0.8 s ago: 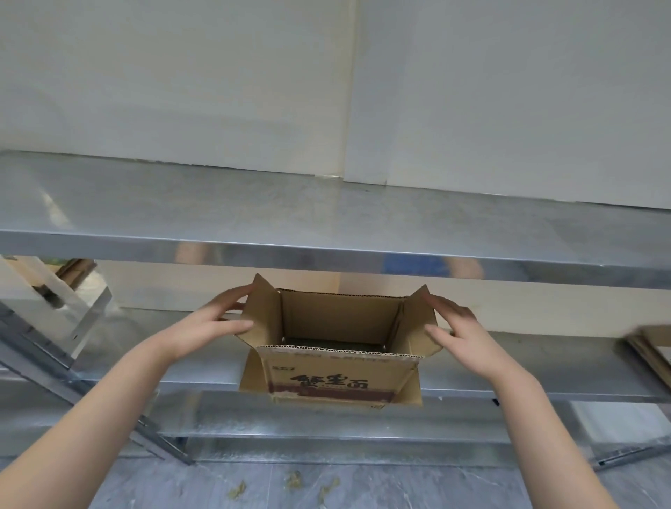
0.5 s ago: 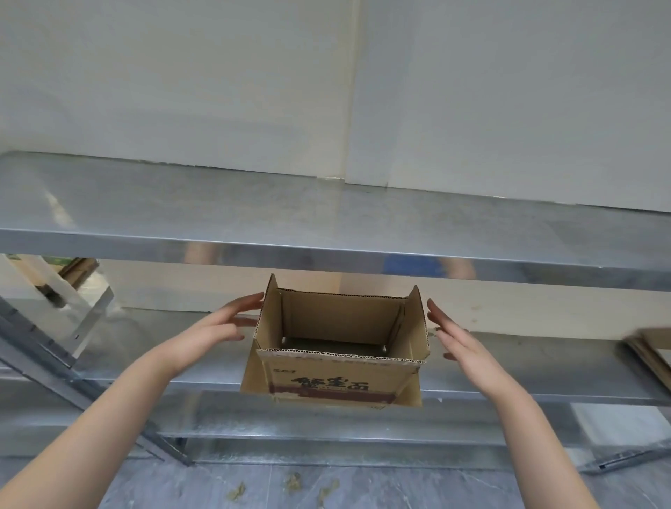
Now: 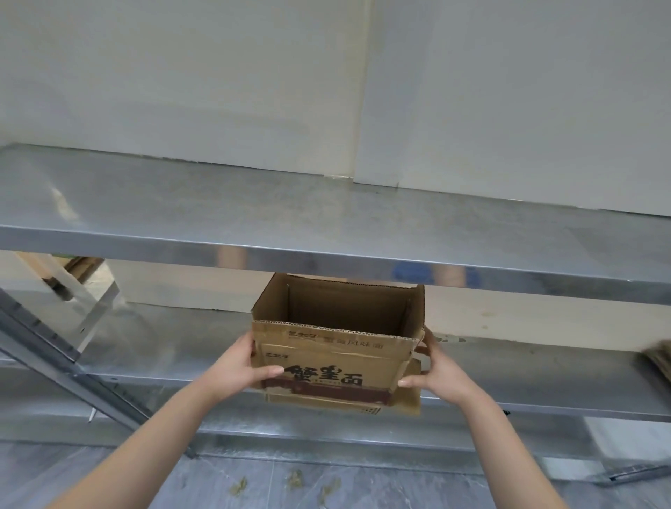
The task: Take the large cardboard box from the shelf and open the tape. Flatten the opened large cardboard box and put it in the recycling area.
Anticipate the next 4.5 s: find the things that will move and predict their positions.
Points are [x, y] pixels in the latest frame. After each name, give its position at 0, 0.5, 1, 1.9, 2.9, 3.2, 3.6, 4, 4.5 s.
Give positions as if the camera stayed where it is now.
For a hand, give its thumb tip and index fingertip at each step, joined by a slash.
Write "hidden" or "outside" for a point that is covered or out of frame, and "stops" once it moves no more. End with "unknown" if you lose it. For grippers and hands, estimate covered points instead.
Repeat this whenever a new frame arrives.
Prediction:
brown printed cardboard box: [337, 348] [321, 343] [329, 387] [340, 381] [335, 384] [382, 398] [592, 452] outside outside
left hand: [286, 368]/[278, 333] [268, 347]/[260, 324] [279, 389]/[253, 329] [318, 387]/[314, 356] [279, 392]/[264, 352] [313, 401]/[301, 344] [495, 445]/[474, 368] outside/[667, 393] outside
right hand: [393, 380]/[412, 321] [384, 348]/[412, 302] [386, 396]/[400, 356] [334, 382]/[338, 360] [397, 411]/[410, 368] [461, 435]/[471, 383] outside outside outside

